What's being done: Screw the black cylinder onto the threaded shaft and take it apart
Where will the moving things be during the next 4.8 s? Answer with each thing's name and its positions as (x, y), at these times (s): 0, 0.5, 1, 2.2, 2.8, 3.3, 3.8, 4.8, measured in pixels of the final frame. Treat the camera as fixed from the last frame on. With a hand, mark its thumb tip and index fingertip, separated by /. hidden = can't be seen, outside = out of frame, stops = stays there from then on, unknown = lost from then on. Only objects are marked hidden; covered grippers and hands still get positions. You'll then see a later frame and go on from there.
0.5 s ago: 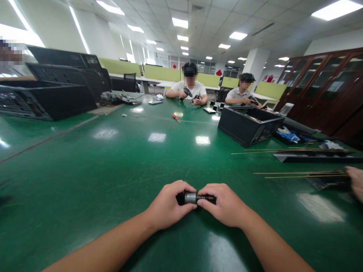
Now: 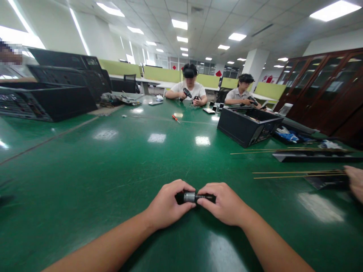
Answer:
threaded shaft with silver cylindrical base: (191, 197) (191, 197) (190, 195) (189, 193) (188, 191) (188, 190) (188, 189) hidden
small black coiled cylinder: (205, 197) (205, 197) (204, 195) (208, 193) (210, 191) (212, 190) (214, 190) (219, 205)
left hand: (193, 204)/(195, 194) (193, 204)/(194, 194) (192, 202)/(194, 192) (190, 199)/(192, 190) (189, 198)/(191, 188) stops
right hand: (199, 202)/(196, 201) (200, 201)/(197, 200) (202, 199)/(199, 199) (205, 198)/(202, 197) (207, 196)/(204, 195) (208, 195)/(206, 194) (210, 195)/(207, 194) (221, 212)/(220, 210)

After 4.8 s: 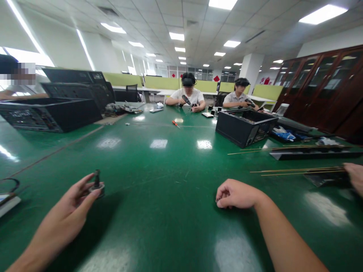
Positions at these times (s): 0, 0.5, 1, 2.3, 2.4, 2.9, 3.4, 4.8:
threaded shaft with silver cylindrical base: hidden hidden (19, 242) (19, 242) (19, 242) (73, 210) (105, 191) (192, 196)
small black coiled cylinder: (217, 202) (217, 204) (210, 225) hidden hidden hidden (98, 190) (202, 194)
right hand: (219, 208)/(218, 207) (218, 208)/(217, 207) (213, 236)/(203, 226) (212, 223)/(199, 207) (211, 224)/(198, 206) (211, 225)/(197, 206) (204, 198)/(200, 189) (199, 200)/(197, 198)

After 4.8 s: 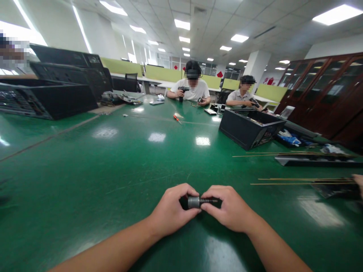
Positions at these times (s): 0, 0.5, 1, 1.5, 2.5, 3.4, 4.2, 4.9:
small black coiled cylinder: (206, 201) (206, 201) (206, 201) (207, 201) (210, 200) (212, 198) (213, 197) (216, 197)
left hand: (198, 209)/(198, 200) (199, 208)/(199, 199) (199, 208)/(198, 200) (198, 208)/(197, 199) (196, 207)/(196, 198) (196, 205)/(195, 195) stops
right hand: (203, 207)/(200, 205) (204, 207)/(201, 205) (204, 207)/(202, 206) (205, 206)/(203, 206) (207, 205)/(204, 204) (210, 204)/(207, 203) (212, 203)/(209, 202) (214, 201)/(212, 200)

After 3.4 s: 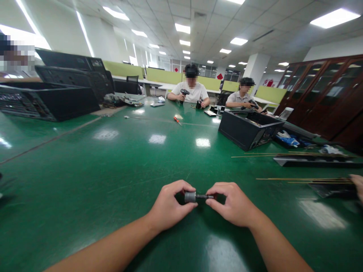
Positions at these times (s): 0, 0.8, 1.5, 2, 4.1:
threaded shaft with silver cylindrical base: (192, 197) (192, 196) (191, 196) (191, 195) outside
small black coiled cylinder: (210, 196) (212, 196) (214, 196) (216, 195) (200, 236)
left hand: (195, 204)/(194, 194) (194, 203)/(194, 193) (194, 202)/(194, 192) (194, 202)/(193, 192) (128, 245)/(134, 221)
right hand: (208, 202)/(206, 201) (211, 202)/(208, 201) (212, 200)/(210, 199) (213, 200)/(211, 200) (203, 251)/(194, 238)

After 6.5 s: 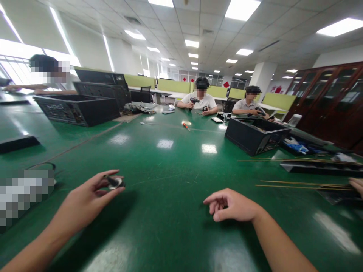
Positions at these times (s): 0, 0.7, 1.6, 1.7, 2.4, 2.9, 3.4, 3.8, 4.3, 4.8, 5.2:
threaded shaft with silver cylindrical base: (114, 181) (202, 187) (204, 190) (204, 190) (204, 189) stops
small black coiled cylinder: (108, 178) (213, 189) (213, 193) (213, 193) (213, 192) (213, 192) (213, 192) (214, 192) (215, 191) stops
left hand: (134, 185)/(128, 170) (204, 197)/(205, 183) (205, 198)/(207, 190) (205, 198)/(207, 190) (205, 197)/(206, 189) (204, 197)/(206, 188) (204, 196)/(206, 188) (204, 196)/(206, 188) stops
right hand: (214, 223)/(203, 205) (213, 200)/(208, 185) (209, 197)/(207, 196) (209, 197)/(207, 196) (210, 196)/(208, 196) (211, 196)/(209, 196) (210, 195)/(210, 195) (211, 195)/(210, 195) (212, 195)/(211, 195) stops

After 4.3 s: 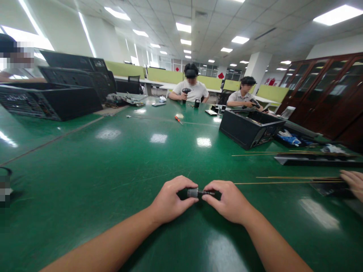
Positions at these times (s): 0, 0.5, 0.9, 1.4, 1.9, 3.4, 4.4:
threaded shaft with silver cylindrical base: (195, 193) (194, 192) (193, 191) (193, 190) (193, 189) (192, 188) (157, 175)
small black coiled cylinder: (208, 193) (209, 192) (210, 191) (211, 190) (213, 190) hidden (221, 183)
left hand: (196, 199)/(198, 189) (195, 198)/(197, 188) (195, 198)/(197, 187) (195, 197)/(196, 187) (195, 196)/(196, 185) (193, 193)/(195, 183) (164, 181)/(160, 173)

